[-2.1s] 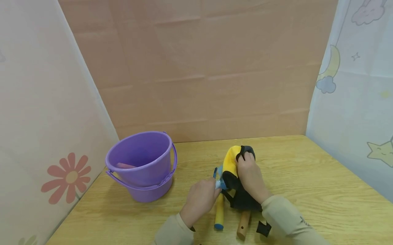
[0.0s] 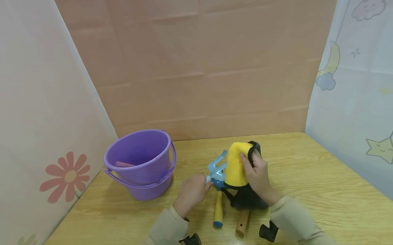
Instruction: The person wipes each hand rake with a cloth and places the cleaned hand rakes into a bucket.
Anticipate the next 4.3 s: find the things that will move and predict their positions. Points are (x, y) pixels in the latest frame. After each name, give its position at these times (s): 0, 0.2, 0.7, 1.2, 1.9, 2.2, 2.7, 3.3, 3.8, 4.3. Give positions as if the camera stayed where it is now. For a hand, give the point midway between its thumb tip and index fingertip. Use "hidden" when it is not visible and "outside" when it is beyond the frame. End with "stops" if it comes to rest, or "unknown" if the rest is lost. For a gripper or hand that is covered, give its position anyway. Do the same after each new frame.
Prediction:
light blue hand rake: hidden (210, 176) (209, 178) (210, 178) (215, 180) (216, 181) (217, 182) stops
yellow and dark gray cloth: hidden (233, 175) (232, 173) (234, 173) (235, 172) (237, 172) (238, 176) (238, 180) (238, 181) (242, 180)

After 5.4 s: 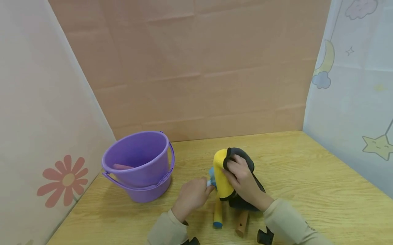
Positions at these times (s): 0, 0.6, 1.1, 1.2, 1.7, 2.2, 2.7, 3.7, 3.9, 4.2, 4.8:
light blue hand rake: (211, 182) (211, 185) (214, 184) (214, 185) (217, 185) (218, 186) (219, 186) (216, 185) (216, 185) (214, 182) (208, 170)
yellow and dark gray cloth: (232, 176) (230, 175) (232, 174) (233, 175) (236, 176) (236, 182) (236, 184) (237, 183) (241, 180) (246, 178) (245, 179)
left hand: (212, 194) (213, 193) (216, 196) (216, 196) (218, 197) (218, 199) (219, 199) (217, 198) (216, 198) (214, 196) (209, 182)
right hand: (225, 172) (215, 179) (221, 172) (221, 171) (226, 163) (234, 166) (238, 166) (241, 162) (247, 158) (258, 153) (264, 152)

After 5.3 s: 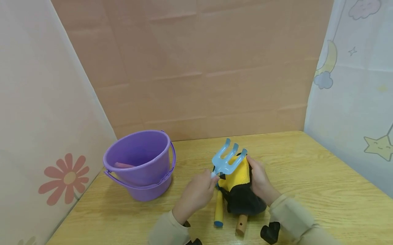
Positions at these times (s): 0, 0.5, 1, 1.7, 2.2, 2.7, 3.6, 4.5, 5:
light blue hand rake: (216, 171) (219, 173) (220, 174) (221, 179) (220, 181) (218, 181) (220, 177) (225, 179) (225, 180)
yellow and dark gray cloth: (239, 185) (233, 188) (231, 187) (233, 187) (236, 186) (238, 186) stops
left hand: (218, 184) (221, 184) (223, 186) (224, 191) (223, 193) (219, 193) (222, 189) (228, 188) (228, 192)
right hand: (247, 157) (237, 163) (243, 158) stops

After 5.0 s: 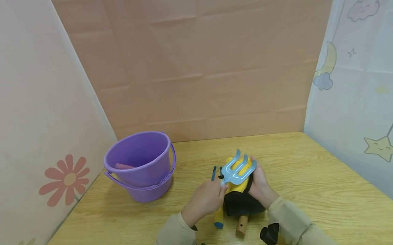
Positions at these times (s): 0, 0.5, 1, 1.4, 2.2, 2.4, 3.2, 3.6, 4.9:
light blue hand rake: (225, 180) (224, 183) (221, 186) (220, 183) (219, 178) (218, 175) (220, 176) (220, 178) (216, 185)
left hand: (228, 193) (226, 195) (223, 198) (222, 197) (221, 191) (221, 188) (223, 188) (223, 192) (217, 200)
right hand: (248, 157) (249, 159) (253, 158) (248, 168) (247, 161) (249, 156) (248, 156) (248, 156) (244, 164)

